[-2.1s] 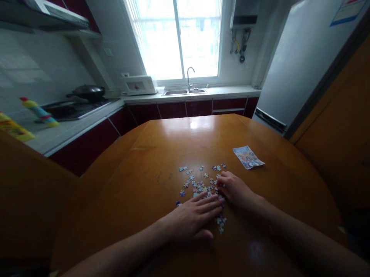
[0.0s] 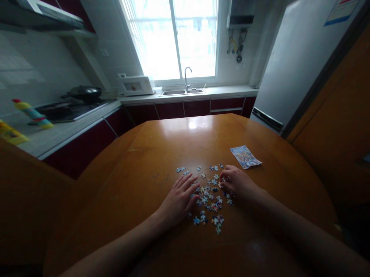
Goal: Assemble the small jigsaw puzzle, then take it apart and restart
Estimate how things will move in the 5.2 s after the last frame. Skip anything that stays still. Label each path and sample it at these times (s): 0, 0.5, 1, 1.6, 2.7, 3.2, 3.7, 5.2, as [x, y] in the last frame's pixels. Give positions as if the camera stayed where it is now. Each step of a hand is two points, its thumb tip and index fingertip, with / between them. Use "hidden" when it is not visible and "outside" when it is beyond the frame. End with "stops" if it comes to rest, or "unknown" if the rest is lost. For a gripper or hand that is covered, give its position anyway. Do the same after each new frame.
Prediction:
left hand: [197, 196]/[201, 186] [190, 187]/[195, 181] [194, 192]/[197, 179] [189, 181]/[187, 170] [194, 189]/[195, 173] unknown
right hand: [222, 182]/[221, 182] [221, 186]/[221, 190] [220, 177]/[222, 183] [216, 174]/[213, 165] [225, 182]/[220, 167] [208, 187]/[202, 174] [219, 163]/[212, 163] [219, 222]/[215, 195]

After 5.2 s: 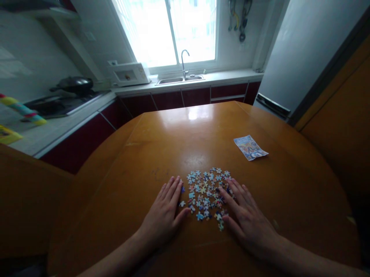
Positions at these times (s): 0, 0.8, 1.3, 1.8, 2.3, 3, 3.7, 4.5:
left hand: [188, 209]/[184, 181] [185, 203]/[187, 182] [179, 190]/[183, 178] [183, 181]/[187, 182] [178, 179]/[177, 178] [191, 170]/[190, 173] [186, 168]/[188, 170] [180, 185]/[185, 174]
right hand: [224, 217]/[219, 189] [225, 210]/[220, 188] [226, 208]/[221, 187] [226, 205]/[222, 186] [234, 195]/[227, 182] [234, 193]/[227, 182] [233, 192]/[227, 182] [231, 200]/[222, 189]

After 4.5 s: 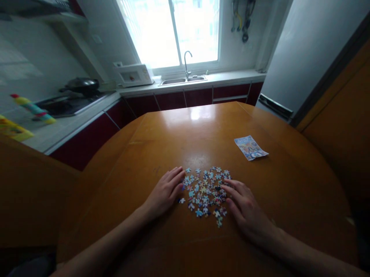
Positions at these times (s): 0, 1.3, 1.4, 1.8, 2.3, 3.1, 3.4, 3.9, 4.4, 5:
left hand: [181, 183]/[186, 172] [199, 215]/[208, 210] [198, 217]/[207, 211] [197, 219]/[207, 210] [197, 222]/[209, 210] [183, 179]/[188, 171] [191, 194]/[193, 173] [199, 214]/[207, 211] [198, 214]/[206, 212] [191, 189]/[199, 182]
right hand: [229, 199]/[221, 188] [220, 226]/[211, 216] [228, 203]/[220, 197] [238, 186]/[229, 178] [227, 202]/[219, 194] [229, 195]/[220, 187] [233, 185]/[228, 171] [221, 220]/[212, 212] [218, 235]/[207, 220] [233, 191]/[222, 180]

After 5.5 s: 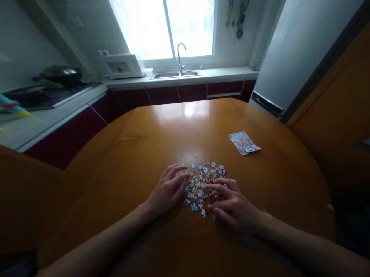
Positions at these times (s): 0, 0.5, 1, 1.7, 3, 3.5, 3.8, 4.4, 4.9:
left hand: [185, 182]/[192, 177] [177, 171]/[178, 160] [196, 178]/[198, 164] [198, 151]/[200, 151] [190, 158]/[192, 158] [203, 150]/[204, 151] stops
right hand: [215, 212]/[212, 215] [234, 170]/[227, 162] [210, 173]/[204, 163] [205, 144]/[200, 146] [205, 151]/[201, 153] [205, 151]/[203, 151] [205, 150]/[204, 150] [210, 147]/[207, 148] [207, 147]/[206, 148]

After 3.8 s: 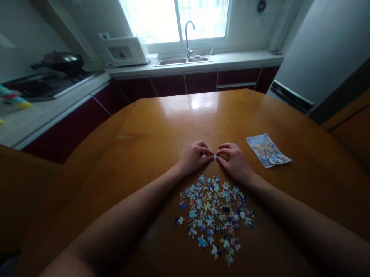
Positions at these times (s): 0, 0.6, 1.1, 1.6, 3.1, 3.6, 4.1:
right hand: [217, 157]/[215, 157] [223, 153]/[219, 155] [219, 154]/[218, 155] [223, 152]/[219, 154] [215, 176]/[215, 181] [215, 178]/[214, 182] [218, 174]/[214, 177]

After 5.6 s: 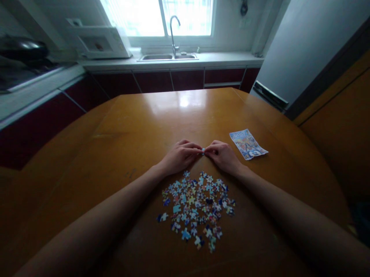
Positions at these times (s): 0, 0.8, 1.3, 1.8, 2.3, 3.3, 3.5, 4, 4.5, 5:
right hand: [206, 152]/[203, 154] [206, 153]/[206, 155] [206, 153]/[206, 155] [210, 147]/[207, 149] [213, 147]/[208, 148] [205, 152]/[203, 151] stops

